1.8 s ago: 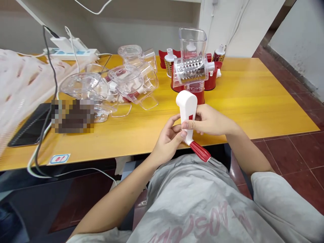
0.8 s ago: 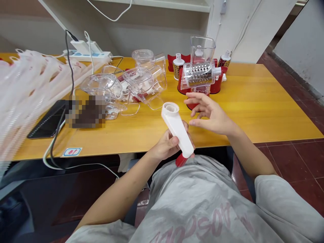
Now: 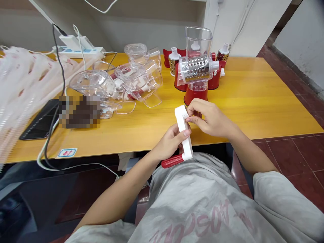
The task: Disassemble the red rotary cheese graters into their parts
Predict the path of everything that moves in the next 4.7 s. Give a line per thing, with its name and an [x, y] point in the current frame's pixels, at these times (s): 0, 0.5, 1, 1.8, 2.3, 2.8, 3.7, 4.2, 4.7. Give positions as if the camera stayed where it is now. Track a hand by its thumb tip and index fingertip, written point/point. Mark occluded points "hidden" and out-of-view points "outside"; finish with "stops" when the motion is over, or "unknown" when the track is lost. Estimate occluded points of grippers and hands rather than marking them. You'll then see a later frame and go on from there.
white crank handle with red grip: [185, 135] [183, 135] [181, 134] [185, 135] [182, 115] [182, 124] [185, 120] [184, 120] [182, 132]
left hand: [191, 130]/[188, 133] [190, 128]/[187, 133] [188, 126]/[186, 131] [195, 131]/[189, 134] [199, 126]/[194, 120] [194, 124]/[188, 115] [188, 115]/[187, 121] [188, 113]/[187, 125] [178, 111]/[185, 137]
right hand: [185, 119]/[193, 119] [184, 117]/[192, 118] [182, 117]/[190, 118] [185, 119]/[191, 119] [199, 113]/[197, 110] [188, 128]/[184, 128] [192, 133]/[188, 129] [192, 130]/[187, 127] [189, 128]/[176, 119]

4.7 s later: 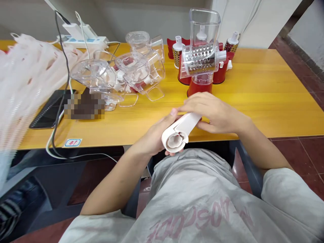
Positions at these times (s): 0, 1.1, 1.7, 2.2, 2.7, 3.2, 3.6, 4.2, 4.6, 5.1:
white crank handle with red grip: [183, 128] [181, 136] [178, 134] [177, 134] [176, 131] [180, 136] [182, 137] [171, 104] [176, 114] [175, 117]
right hand: [192, 124]/[178, 114] [194, 119]/[192, 120] [192, 121]/[191, 118] [190, 123]/[190, 126] [191, 117]/[189, 113] [194, 119]/[193, 121] [192, 120]/[193, 124] [194, 121]/[187, 100] [188, 127]/[190, 105] [186, 122]/[186, 119]

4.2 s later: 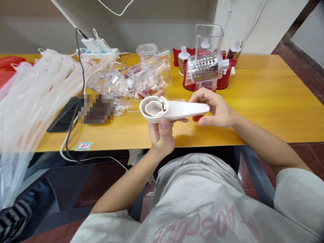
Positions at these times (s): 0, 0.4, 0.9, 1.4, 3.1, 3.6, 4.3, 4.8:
white crank handle with red grip: [176, 109] [181, 118] [180, 122] [182, 126] [181, 127] [181, 132] [175, 132] [174, 106]
left hand: [166, 117]/[164, 94] [194, 127]/[178, 98] [192, 130]/[179, 114] [192, 130]/[182, 119] unknown
right hand: [199, 126]/[192, 105] [192, 131]/[194, 109] [190, 126]/[191, 123] [188, 131]/[192, 127] [189, 119]/[198, 103] [193, 124]/[195, 117] [190, 125]/[194, 120] [189, 123]/[187, 105]

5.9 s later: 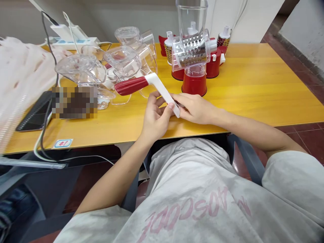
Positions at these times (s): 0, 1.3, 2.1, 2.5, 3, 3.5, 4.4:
white crank handle with red grip: [162, 90] [171, 119] [166, 105] [177, 97] [175, 113] [175, 114] [166, 104]
left hand: [174, 102]/[166, 94] [176, 107]/[174, 114] [156, 95]/[171, 110] [187, 116]/[179, 96] [175, 120]/[176, 113] [176, 120]/[177, 113] [168, 104]/[158, 90]
right hand: [175, 107]/[167, 99] [175, 117]/[175, 120] [177, 108]/[168, 94] [176, 108]/[178, 66] [186, 109]/[185, 106] [188, 109]/[187, 109] [183, 110]/[179, 104]

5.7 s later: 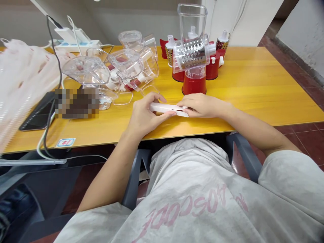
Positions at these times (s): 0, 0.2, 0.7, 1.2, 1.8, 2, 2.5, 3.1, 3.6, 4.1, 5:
white crank handle with red grip: [168, 109] [171, 108] [170, 108] [170, 106] [174, 110] [175, 110] [173, 108] stops
left hand: [175, 111]/[164, 104] [177, 112]/[164, 100] [177, 112]/[166, 100] [176, 110]/[164, 95] [175, 114]/[175, 101] [176, 114]/[176, 103] [174, 113]/[174, 102] [173, 112]/[174, 100] [173, 112]/[174, 101] [174, 112]/[174, 101] [178, 114]/[172, 98]
right hand: [183, 110]/[178, 107] [183, 116]/[177, 105] [183, 111]/[175, 107] [182, 110]/[178, 102] [185, 107]/[183, 102] [184, 109]/[185, 103] [186, 104]/[179, 100] [187, 101]/[175, 97] [186, 102]/[177, 99] [183, 103]/[177, 98] [183, 101]/[175, 96]

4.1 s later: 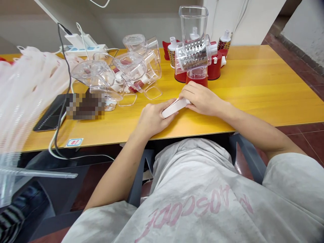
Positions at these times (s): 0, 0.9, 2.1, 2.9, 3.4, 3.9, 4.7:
white crank handle with red grip: [175, 107] [175, 107] [174, 102] [178, 98] [175, 92] [169, 88] [166, 87]
left hand: [177, 113]/[176, 102] [181, 115]/[175, 98] [184, 118]/[180, 101] [185, 114]/[182, 99] [183, 110]/[175, 89] [180, 106]/[171, 86] [177, 104]/[165, 85]
right hand: [186, 104]/[180, 99] [185, 102]/[178, 96] [184, 117]/[185, 95] [182, 114]/[185, 96] [179, 103]/[175, 93] [177, 105]/[171, 92] [176, 102]/[173, 102]

